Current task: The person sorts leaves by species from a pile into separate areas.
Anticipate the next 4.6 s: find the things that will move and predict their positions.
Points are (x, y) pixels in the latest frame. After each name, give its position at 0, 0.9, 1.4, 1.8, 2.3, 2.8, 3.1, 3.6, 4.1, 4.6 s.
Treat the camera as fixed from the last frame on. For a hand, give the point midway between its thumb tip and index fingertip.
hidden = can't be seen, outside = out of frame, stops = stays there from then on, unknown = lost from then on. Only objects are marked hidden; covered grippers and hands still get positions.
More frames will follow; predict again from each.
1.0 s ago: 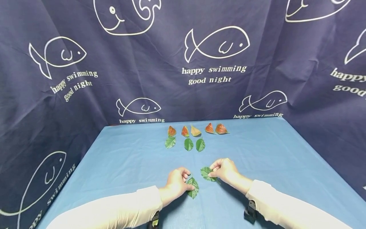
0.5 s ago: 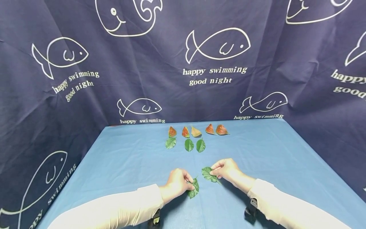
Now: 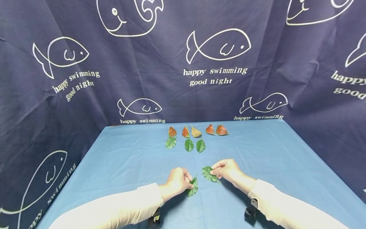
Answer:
green leaf: (193, 186) (194, 179) (200, 165) (203, 158) (207, 150) (213, 144) (214, 143) (215, 143) stops
green leaf: (209, 174) (211, 172) (216, 165) (220, 157) (225, 145) (226, 141) (227, 140) (227, 141) stops
left hand: (196, 186) (195, 179) (201, 165) (203, 158) (207, 152) (213, 146) stops
right hand: (215, 173) (217, 171) (223, 164) (227, 157) (231, 145) (234, 141) stops

